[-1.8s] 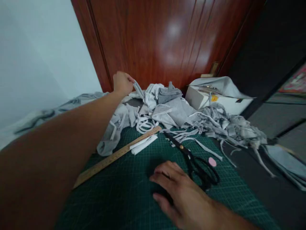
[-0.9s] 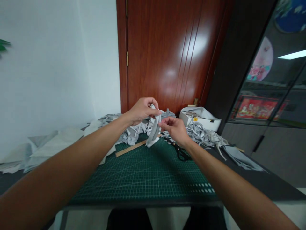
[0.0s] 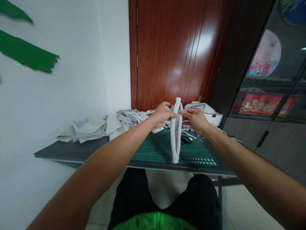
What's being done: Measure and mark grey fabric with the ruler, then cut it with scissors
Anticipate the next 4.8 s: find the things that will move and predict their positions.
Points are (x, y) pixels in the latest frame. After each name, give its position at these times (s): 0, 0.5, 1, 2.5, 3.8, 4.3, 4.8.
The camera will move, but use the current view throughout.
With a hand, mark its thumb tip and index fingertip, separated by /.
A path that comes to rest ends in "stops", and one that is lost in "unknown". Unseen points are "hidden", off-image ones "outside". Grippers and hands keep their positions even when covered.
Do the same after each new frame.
light grey fabric piece: (176, 130) (174, 126) (163, 127) (163, 125) (166, 126) (168, 106) (162, 140)
left hand: (178, 118)/(174, 106) (169, 117)/(171, 113) (164, 119)/(163, 110) (160, 118)/(158, 123) (161, 122)/(159, 119) (157, 99)/(160, 98) (153, 149)/(154, 152)
right hand: (178, 112)/(182, 116) (174, 112)/(179, 108) (173, 117)/(177, 111) (166, 121)/(169, 123) (168, 117)/(170, 118) (177, 95)/(176, 98) (175, 148)/(168, 148)

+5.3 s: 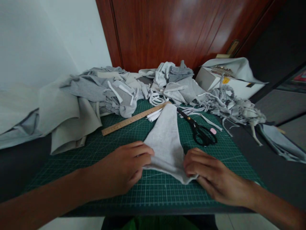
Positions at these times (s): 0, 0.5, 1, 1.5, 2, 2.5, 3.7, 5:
light grey fabric piece: (166, 146) (165, 153) (167, 151) (165, 165) (158, 167) stops
left hand: (142, 167)/(147, 173) (131, 168)/(134, 178) unknown
right hand: (193, 174)/(190, 183) (197, 186)/(196, 198) (181, 188)/(177, 189) (185, 125)/(183, 121) (168, 120)/(175, 119) (171, 121)/(175, 119) (170, 136)/(184, 137) (180, 139)/(185, 138)

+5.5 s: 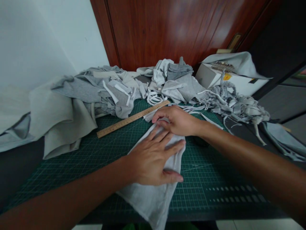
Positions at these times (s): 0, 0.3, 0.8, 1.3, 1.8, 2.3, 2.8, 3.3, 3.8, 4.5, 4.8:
light grey fabric piece: (154, 172) (156, 171) (159, 158) (159, 159) (155, 161) (157, 159) (155, 160) (159, 157) (162, 157) (161, 160) (161, 160)
left hand: (183, 182)/(184, 141) (184, 185)/(189, 150) (186, 203)/(199, 165) (189, 214)/(202, 170) (189, 215)/(203, 172) (190, 216)/(203, 172) (193, 222)/(199, 169) (193, 203)/(200, 173) (176, 222)/(200, 186) (198, 179)/(207, 159) (199, 178)/(207, 157)
right hand: (160, 123)/(154, 125) (149, 141)/(145, 137) (160, 137)/(157, 132) (155, 145)/(151, 138) (137, 157)/(133, 153) (131, 153)/(126, 149) (113, 152)/(125, 140) (120, 118)/(132, 127) (145, 122)/(150, 121) (160, 144)/(157, 136) (156, 139)/(156, 131)

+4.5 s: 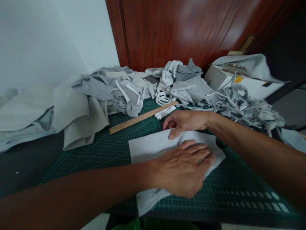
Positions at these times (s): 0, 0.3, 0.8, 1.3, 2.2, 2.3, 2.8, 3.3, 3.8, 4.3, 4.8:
left hand: (208, 179)/(217, 161) (209, 179)/(217, 159) (208, 176)/(217, 159) (207, 177)/(212, 167) (206, 176)/(210, 151) (207, 176)/(210, 151) (207, 176)/(210, 151) (201, 160)/(205, 149) (207, 171)/(204, 144) (207, 171)/(204, 145) unknown
right hand: (170, 143)/(166, 135) (166, 137)/(166, 130) (153, 146)/(148, 135) (140, 141)/(133, 132) (173, 127)/(176, 125) (173, 134)/(175, 130) (172, 138)/(172, 134) (168, 135)/(177, 125) (176, 124)/(181, 124) (189, 130)/(188, 131) (185, 133)/(187, 133)

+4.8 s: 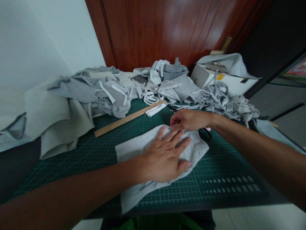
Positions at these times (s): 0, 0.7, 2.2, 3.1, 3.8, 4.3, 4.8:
light grey fabric piece: (157, 158) (157, 158) (157, 158) (157, 158) (155, 149) stops
right hand: (172, 131)/(174, 131) (173, 129)/(179, 126) (176, 129)/(174, 127) (165, 128)/(169, 130) (161, 116)/(162, 115) (159, 112)/(167, 115) (173, 118)/(178, 117)

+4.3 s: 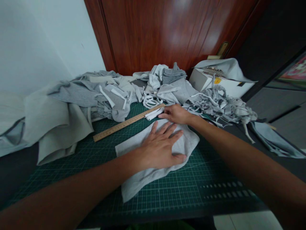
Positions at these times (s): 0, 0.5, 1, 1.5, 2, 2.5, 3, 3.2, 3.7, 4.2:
light grey fabric piece: (154, 152) (154, 152) (154, 151) (154, 151) (154, 151) (155, 147) (155, 148) (155, 148) stops
left hand: (187, 158)/(182, 133) (187, 159)/(182, 131) (186, 158)/(182, 131) (187, 159)/(184, 134) (189, 157)/(188, 129) (188, 148)/(185, 126) (188, 146)/(185, 126) (189, 146)/(186, 126) (189, 147)/(185, 126) (185, 148)/(185, 126)
right hand: (159, 116)/(166, 118) (173, 122)/(177, 121) (172, 120)/(178, 118) (173, 119)/(179, 118) (183, 119)/(186, 122) (184, 133)/(194, 135) (190, 140)/(189, 134) (193, 140)/(196, 138) (195, 140)/(199, 131) (178, 164)/(178, 152)

